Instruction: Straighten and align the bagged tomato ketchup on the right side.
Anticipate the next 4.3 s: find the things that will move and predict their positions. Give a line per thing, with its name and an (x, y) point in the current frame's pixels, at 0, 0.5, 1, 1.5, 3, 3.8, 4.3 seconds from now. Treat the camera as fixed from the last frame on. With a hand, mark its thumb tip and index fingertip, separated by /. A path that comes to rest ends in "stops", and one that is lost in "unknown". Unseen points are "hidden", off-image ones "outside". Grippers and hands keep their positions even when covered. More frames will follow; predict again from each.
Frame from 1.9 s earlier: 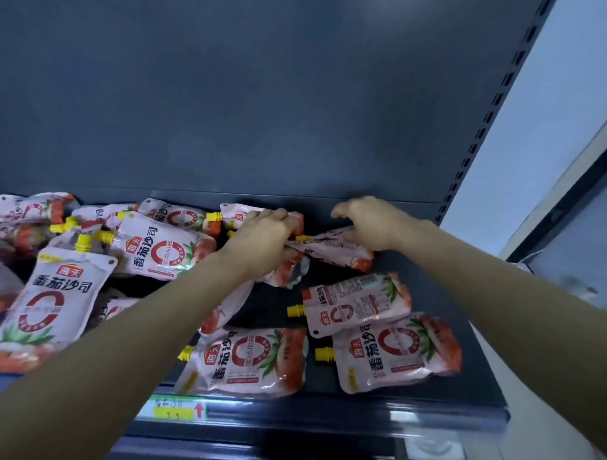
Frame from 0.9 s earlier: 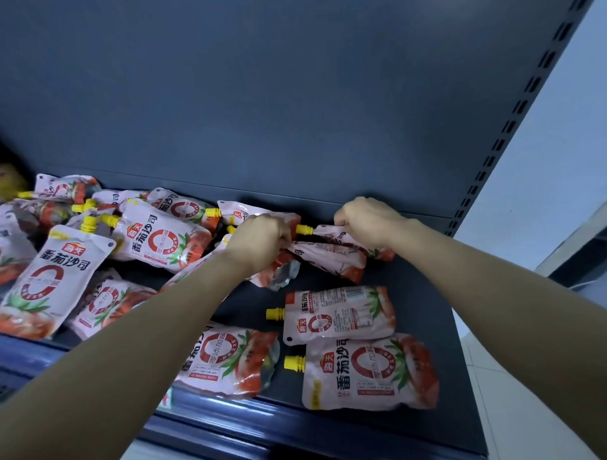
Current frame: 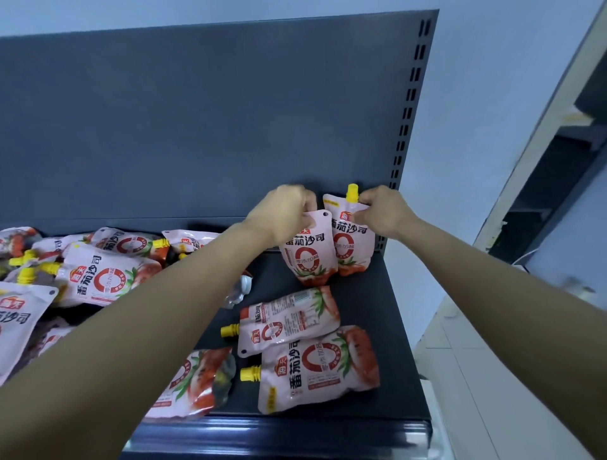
pink ketchup pouch: (349, 234) (351, 231) (344, 211) (338, 210) stops
pink ketchup pouch: (308, 248) (314, 247) (346, 254) (343, 256) (336, 232) stops
pink ketchup pouch: (287, 320) (287, 320) (287, 320) (287, 320) (302, 286) (352, 282) (356, 283)
pink ketchup pouch: (318, 367) (318, 367) (318, 367) (318, 367) (318, 367) (322, 363) (334, 367)
left hand: (309, 221)/(309, 217) (290, 234)/(288, 236) (322, 241)/(325, 245) (317, 235)/(316, 226) (234, 307)/(239, 301) (294, 368)/(269, 344) (296, 350)/(291, 340)
right hand: (354, 218)/(365, 221) (362, 210)/(359, 211) (366, 203)/(365, 208) (370, 188)/(359, 188) (295, 262)/(294, 267) (391, 254)/(368, 249) (370, 267)/(376, 250)

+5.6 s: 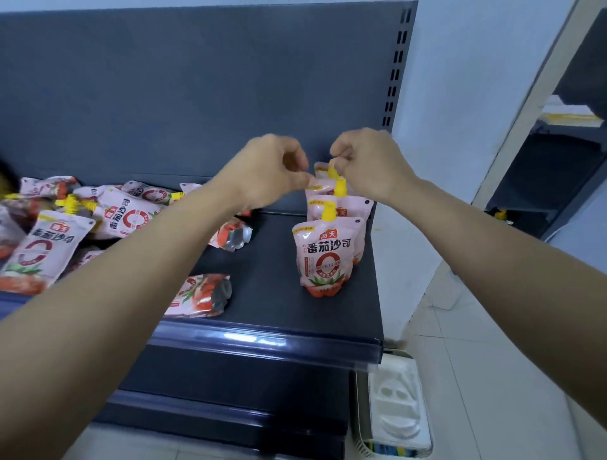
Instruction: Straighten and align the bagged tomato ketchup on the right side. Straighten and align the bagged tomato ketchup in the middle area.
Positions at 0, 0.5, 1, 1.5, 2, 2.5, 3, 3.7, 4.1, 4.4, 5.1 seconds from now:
pink ketchup pouch: (214, 201) (214, 201) (214, 201) (214, 201) (197, 195) (233, 183) (260, 186) (241, 171) stops
pink ketchup pouch: (166, 240) (166, 240) (166, 240) (166, 240) (166, 240) (180, 247) (174, 240) (156, 228) (149, 237) (153, 236) (218, 222)
pink ketchup pouch: (224, 231) (224, 231) (224, 231) (224, 231) (224, 231) (224, 231) (224, 231) (224, 231) (224, 231) (220, 232) (252, 194)
left hand: (315, 176)/(305, 171) (155, 151)/(140, 113) (111, 184)/(105, 154) (130, 201)/(131, 184) (167, 215)/(166, 205) (192, 224)/(205, 211) (199, 208)/(196, 210) (149, 200)/(143, 194) (128, 211)/(134, 204) (132, 209)/(134, 207) (203, 195)/(196, 198)
right hand: (338, 158)/(335, 158) (187, 130)/(186, 102) (147, 167)/(156, 154) (193, 184)/(193, 175) (215, 192)/(201, 198) (259, 170)/(251, 171) (288, 169)/(289, 172) (208, 193)/(214, 186) (194, 232)/(212, 218) (198, 220)/(209, 213) (271, 172)/(273, 170)

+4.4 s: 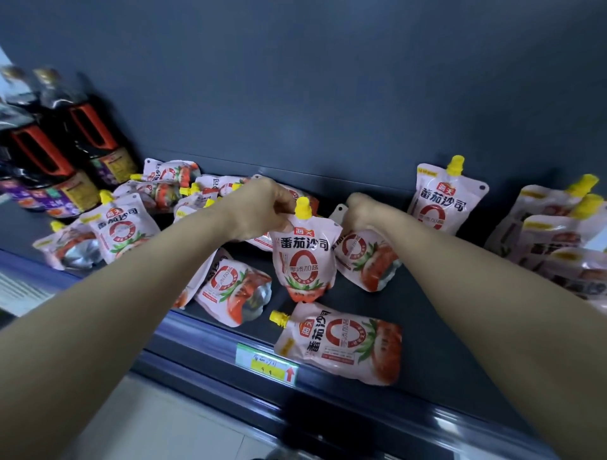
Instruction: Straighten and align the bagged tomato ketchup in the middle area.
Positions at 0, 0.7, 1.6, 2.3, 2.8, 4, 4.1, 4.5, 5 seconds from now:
pink ketchup pouch: (304, 258) (375, 248) (420, 255) (418, 242) stops
pink ketchup pouch: (364, 254) (424, 217) (412, 208) stops
pink ketchup pouch: (340, 342) (340, 342) (340, 342) (340, 342) (342, 339) (403, 311) (414, 301) (431, 287) (430, 289)
pink ketchup pouch: (194, 283) (194, 283) (194, 283) (194, 283) (184, 257) (206, 244) (221, 241) (294, 254) (293, 278)
left hand: (290, 226)/(291, 222) (372, 215)/(369, 221) (420, 229)/(413, 236) (281, 264)/(279, 251) (192, 284)/(180, 269) (219, 219)/(215, 217) (238, 213)/(239, 209) (308, 228)/(306, 223) (305, 251)/(306, 235)
right hand: (336, 235)/(348, 227) (459, 192)/(456, 188) (491, 176)/(471, 185) (319, 308)/(319, 287) (301, 346)/(293, 304) (406, 259)/(394, 251) (432, 249)/(424, 247) (489, 243)/(491, 262) (411, 207)/(395, 201)

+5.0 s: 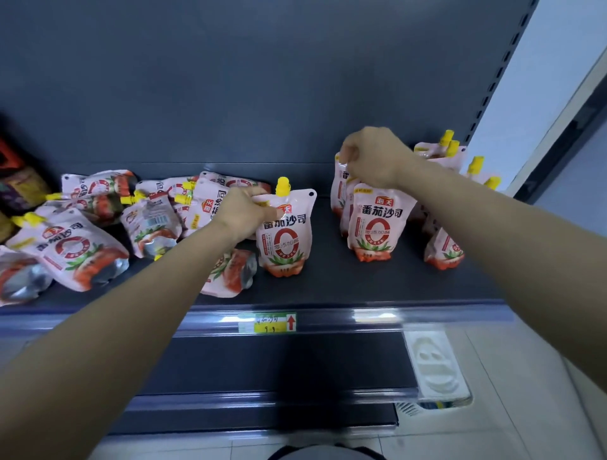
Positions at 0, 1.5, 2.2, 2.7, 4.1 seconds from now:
pink ketchup pouch: (285, 232) (248, 227) (288, 177) (303, 170) (208, 174)
pink ketchup pouch: (207, 205) (263, 194) (308, 138) (203, 153) (203, 153)
pink ketchup pouch: (230, 272) (230, 272) (230, 272) hidden (191, 278)
pink ketchup pouch: (237, 183) (237, 183) (237, 183) (237, 183) (222, 188)
left hand: (284, 215)/(280, 203) (229, 222)/(223, 220) (276, 181)/(267, 188) (298, 173)/(291, 180) (174, 272)/(150, 265)
right hand: (357, 161)/(343, 162) (238, 172)/(234, 169) (318, 141)/(316, 144) (329, 127)/(320, 132) (223, 178)/(200, 170)

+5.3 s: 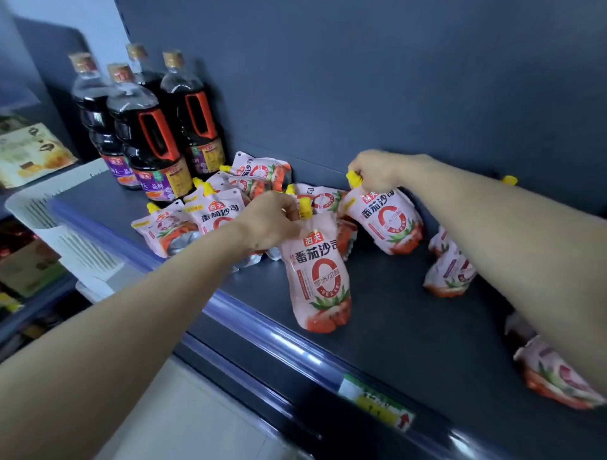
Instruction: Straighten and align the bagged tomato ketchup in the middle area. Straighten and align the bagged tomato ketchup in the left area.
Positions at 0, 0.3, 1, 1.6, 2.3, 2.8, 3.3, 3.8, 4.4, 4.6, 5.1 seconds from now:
pink ketchup pouch: (318, 271) (318, 265) (386, 293) (446, 310) (438, 336) stops
pink ketchup pouch: (385, 217) (377, 225) (459, 299) (418, 242) stops
pink ketchup pouch: (286, 221) (286, 221) (286, 221) (286, 221) (286, 221) (286, 221) (286, 221) (286, 227) (296, 246) (295, 250) (293, 245)
pink ketchup pouch: (345, 237) (345, 237) (345, 237) (345, 237) (345, 237) (345, 237) (345, 237) (345, 237) (345, 237) (345, 237) (335, 260)
left hand: (307, 229)/(296, 228) (319, 227)/(309, 220) (393, 262)/(385, 254) (461, 283)/(454, 273) (406, 235)/(419, 225) (267, 187)/(267, 176) (275, 197)/(276, 193) (295, 203)/(279, 195) (317, 219)/(296, 206) (313, 225)/(302, 209) (324, 195)/(297, 209)
right hand: (368, 185)/(359, 191) (394, 189)/(393, 191) (501, 254)/(508, 250) (563, 250)/(519, 231) (493, 183)/(470, 173) (317, 180)/(314, 165) (324, 190)/(324, 184) (331, 209)/(331, 198) (334, 230)/(332, 221) (335, 234)/(330, 224) (314, 248)/(320, 230)

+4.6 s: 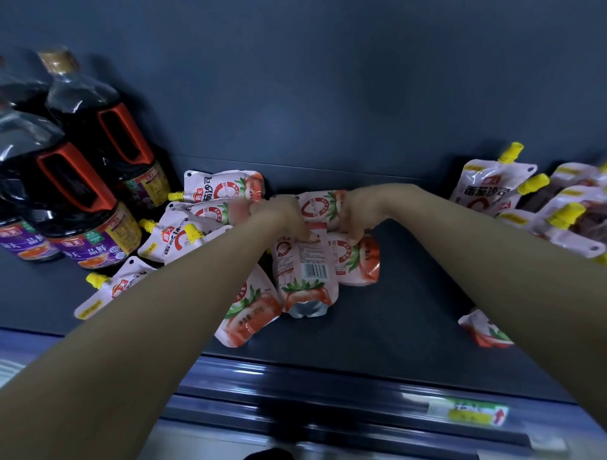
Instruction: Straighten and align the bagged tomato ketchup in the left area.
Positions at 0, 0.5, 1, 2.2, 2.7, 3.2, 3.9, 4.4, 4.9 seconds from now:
pink ketchup pouch: (304, 271) (305, 268) (301, 262) (365, 227) (394, 220) stops
pink ketchup pouch: (352, 258) (357, 271) (358, 249) (398, 192) (401, 168) stops
pink ketchup pouch: (244, 304) (244, 304) (244, 304) (244, 304) (244, 304) (244, 304) (229, 289) (232, 284) (237, 261)
pink ketchup pouch: (318, 207) (318, 207) (318, 207) (318, 207) (318, 207) (318, 207) (307, 219) (302, 218) (307, 205)
left hand: (317, 239)/(292, 221) (324, 203)/(292, 224) (305, 204)/(312, 201) (361, 207)/(359, 204) (397, 202)/(391, 200) (326, 186)/(325, 171) (214, 258)/(188, 230) (226, 250)/(199, 226) (250, 228)/(228, 219)
right hand: (348, 243)/(333, 231) (333, 265)/(323, 240) (351, 233)/(336, 220) (438, 171)/(437, 176) (466, 143)/(443, 144) (383, 134)/(367, 132) (304, 232)/(285, 203) (290, 233)/(281, 195) (309, 173)/(304, 178)

